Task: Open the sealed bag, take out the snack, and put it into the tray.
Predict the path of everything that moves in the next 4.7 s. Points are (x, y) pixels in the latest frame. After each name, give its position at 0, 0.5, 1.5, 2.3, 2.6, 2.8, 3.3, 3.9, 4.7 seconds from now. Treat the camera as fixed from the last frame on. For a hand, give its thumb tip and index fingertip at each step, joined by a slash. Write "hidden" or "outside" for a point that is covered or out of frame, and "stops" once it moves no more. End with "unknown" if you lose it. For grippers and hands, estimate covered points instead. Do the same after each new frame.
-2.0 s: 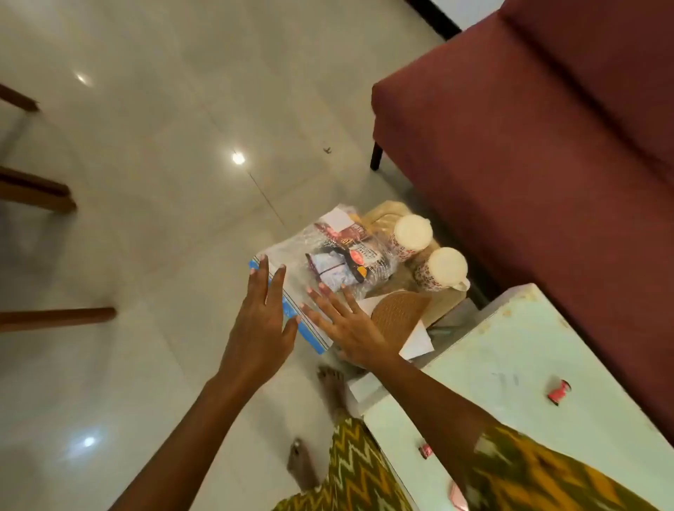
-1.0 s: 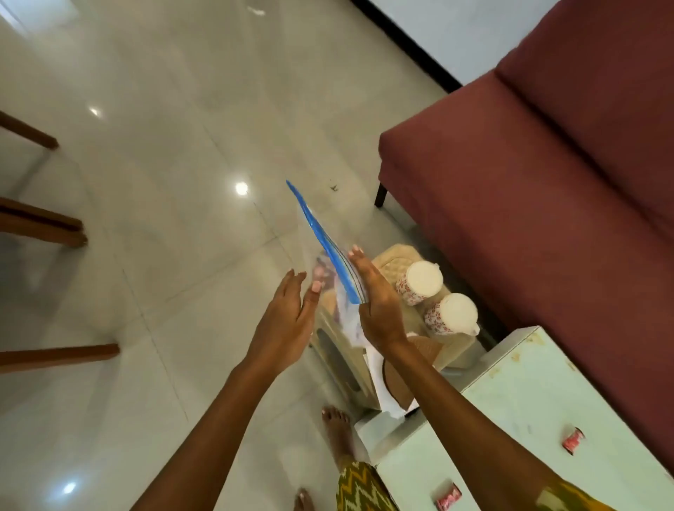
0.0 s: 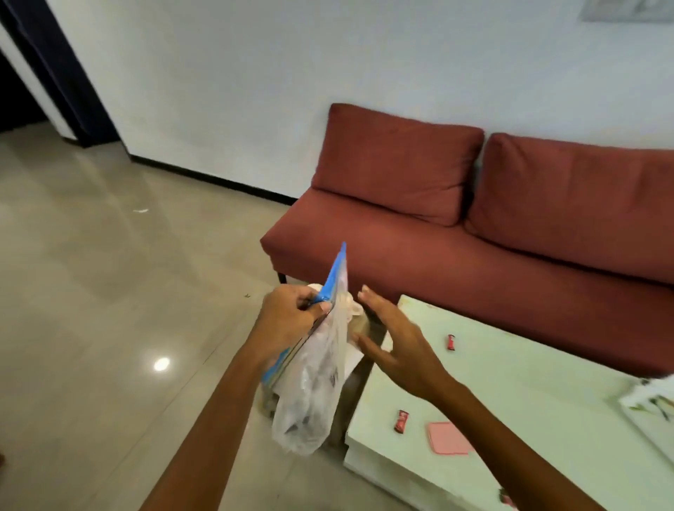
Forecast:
clear zip bag with blue seal: (313, 369) (629, 410) outside outside outside outside outside outside outside
black salted peanuts packet: hidden (637, 430) hidden hidden hidden hidden hidden outside outside
left hand: (330, 303)/(331, 305) (616, 341)/(613, 335) outside outside outside outside outside outside outside
right hand: (349, 336)/(354, 289) (662, 346)/(650, 331) outside outside outside outside outside outside outside

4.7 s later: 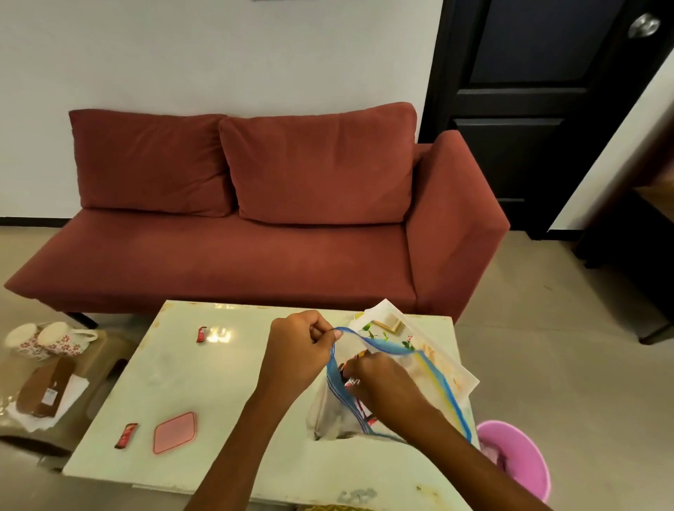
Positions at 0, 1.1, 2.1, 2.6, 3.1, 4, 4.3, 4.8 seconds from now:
clear zip bag with blue seal: (369, 388) (362, 380) (345, 349) (359, 359) (366, 366) (372, 389) (365, 398) (363, 403)
black salted peanuts packet: (355, 371) (338, 368) (430, 392) (431, 420) (435, 412) stops
red and orange aloo bhujia packet: hidden hidden (345, 350) (361, 361) (359, 368) (355, 405) (343, 414) (361, 406)
red and orange aloo bhujia packet: hidden hidden (324, 350) (345, 361) (341, 364) (343, 378) (341, 380) (338, 383)
left hand: (340, 326)/(330, 332) (316, 325)/(305, 328) (309, 324)/(302, 331) (324, 340)/(322, 344) (332, 349)/(327, 353) (343, 361)/(336, 358) (340, 370)/(333, 366) (330, 369)/(321, 366)
right hand: (352, 380)/(347, 372) (348, 367)/(337, 357) (446, 400)/(453, 392) (445, 433)/(453, 423) (413, 359)/(414, 352) (370, 410)/(368, 390) (361, 442)/(347, 418) (355, 417)/(345, 401)

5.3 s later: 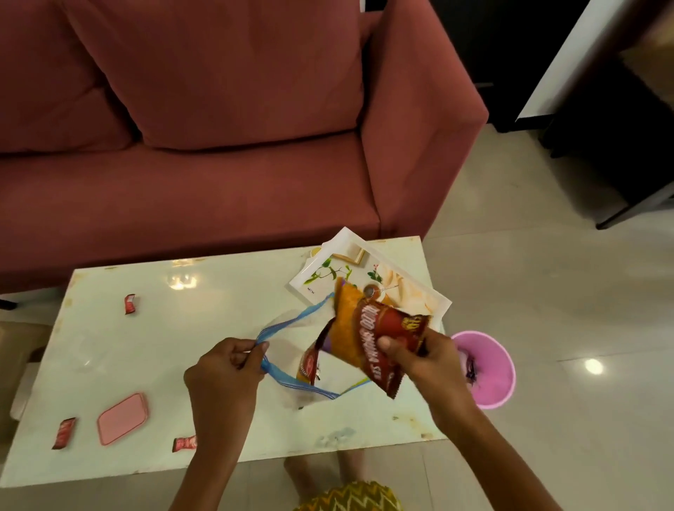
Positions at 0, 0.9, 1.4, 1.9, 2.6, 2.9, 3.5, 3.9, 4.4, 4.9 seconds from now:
clear zip bag with blue seal: (303, 353) (336, 336) (335, 331) (343, 360) (329, 369) (294, 357) (297, 334) (308, 327) (310, 319) (306, 327)
red and orange aloo bhujia packet: (374, 337) (432, 324) (426, 320) (432, 318) stops
red and orange aloo bhujia packet: (310, 363) (323, 345) (318, 341) (319, 357) (315, 364) (323, 356) (398, 317) (394, 325) (394, 324) (400, 326)
left hand: (266, 341)/(256, 342) (286, 330)/(282, 333) (286, 328)/(283, 335) (296, 349)/(293, 352) (277, 358)/(269, 356) (262, 345)/(253, 346) (249, 337)/(247, 343) (260, 325)/(256, 331) (261, 324)/(253, 327) (243, 323)/(240, 324)
right hand: (376, 343)/(385, 325) (432, 317)/(438, 322) (432, 310)/(450, 314) (305, 368)/(309, 371) (314, 368)/(325, 360) (335, 354)/(332, 343) (407, 321)/(414, 319) (402, 325)/(408, 328) (406, 330)/(407, 328) (322, 389)/(359, 286)

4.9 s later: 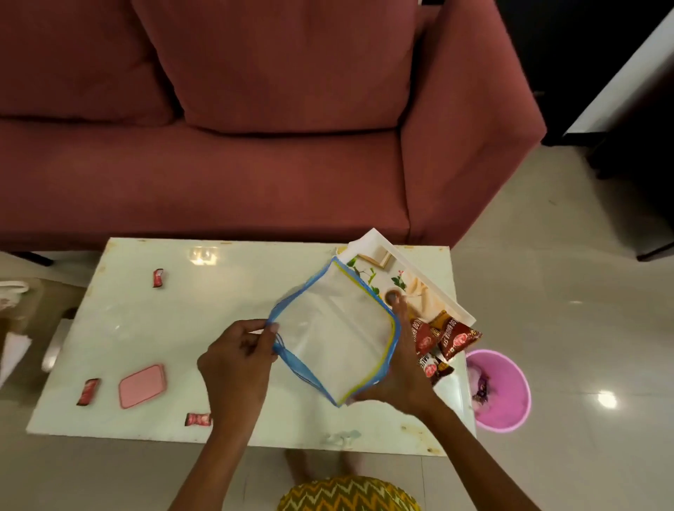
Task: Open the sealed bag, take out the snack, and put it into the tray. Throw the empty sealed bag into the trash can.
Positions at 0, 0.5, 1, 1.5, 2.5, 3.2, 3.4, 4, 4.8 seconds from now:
clear zip bag with blue seal: (335, 332) (307, 317) (302, 377) (267, 394) (309, 403) (483, 386) (520, 390) (484, 382) (496, 396)
left hand: (275, 321)/(271, 321) (303, 346)/(295, 314) (295, 475)/(261, 327) (233, 373)/(251, 340) (311, 366)/(318, 357) (446, 372)/(442, 350) (479, 351)/(478, 339) (461, 336)/(464, 333) (498, 303)/(504, 300)
right hand: (344, 396)/(392, 297) (286, 356)/(297, 300) (255, 419)/(252, 346) (248, 446)/(259, 336) (285, 471)/(262, 383) (462, 415)/(483, 358) (513, 407)/(533, 366) (484, 400)/(506, 369) (516, 373)/(523, 348)

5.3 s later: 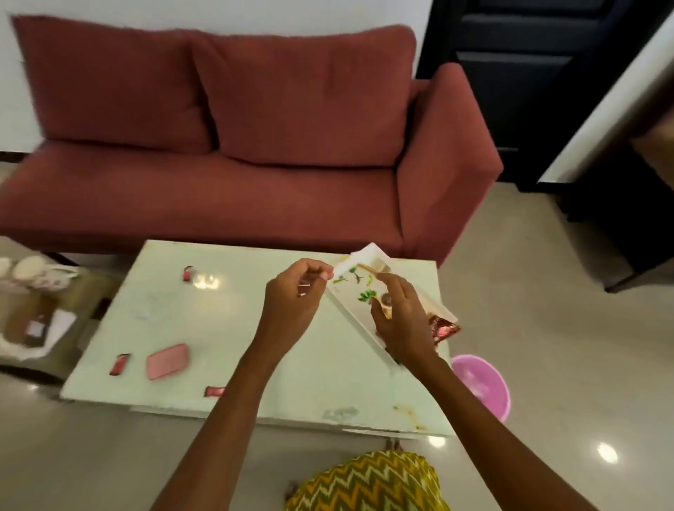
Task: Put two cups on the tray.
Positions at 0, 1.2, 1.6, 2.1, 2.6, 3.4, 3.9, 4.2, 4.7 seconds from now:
white floral mug: (5, 272) (5, 272) (5, 272) (1, 270) outside (9, 270) (184, 264) (272, 258) (339, 282)
white floral mug: (40, 274) (40, 274) (40, 274) (38, 272) (28, 268) (71, 279) (233, 294) (316, 284) (390, 292)
left hand: (324, 273)/(334, 272) outside outside (5, 273)/outside outside (25, 287)/(8, 252) (199, 285)/(186, 246) (288, 277)/(269, 243) (354, 300)/(332, 270)
right hand: (377, 300)/(377, 276) outside outside (15, 285)/(49, 255) (3, 280)/(36, 254) (41, 304)/(78, 256) (206, 314)/(245, 267) (295, 300)/(326, 257) (378, 306)/(396, 276)

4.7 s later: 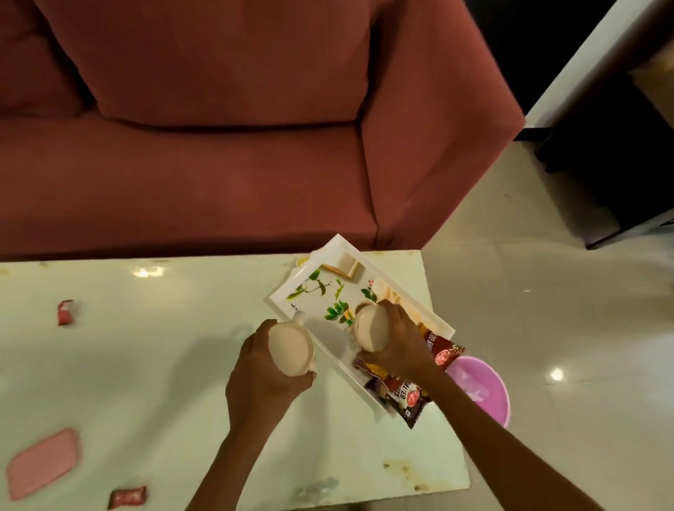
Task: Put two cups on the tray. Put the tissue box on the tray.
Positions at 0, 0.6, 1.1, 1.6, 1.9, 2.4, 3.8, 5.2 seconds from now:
white floral mug: (291, 348) (330, 340) (345, 336) (350, 326) (354, 328) (356, 325) outside hidden
white floral mug: (371, 328) (388, 303) (383, 304) (387, 299) (387, 299) (387, 299) (387, 299) hidden
left hand: (319, 373)/(278, 322) (355, 360)/(316, 322) (367, 353)/(324, 317) (373, 326)/(325, 323) (374, 322)/(327, 332) (369, 318)/(326, 325) outside outside
right hand: (356, 358)/(378, 303) (408, 313)/(370, 292) (405, 296)/(364, 296) (397, 343)/(393, 313) (397, 341)/(392, 314) (395, 349)/(391, 324) outside outside

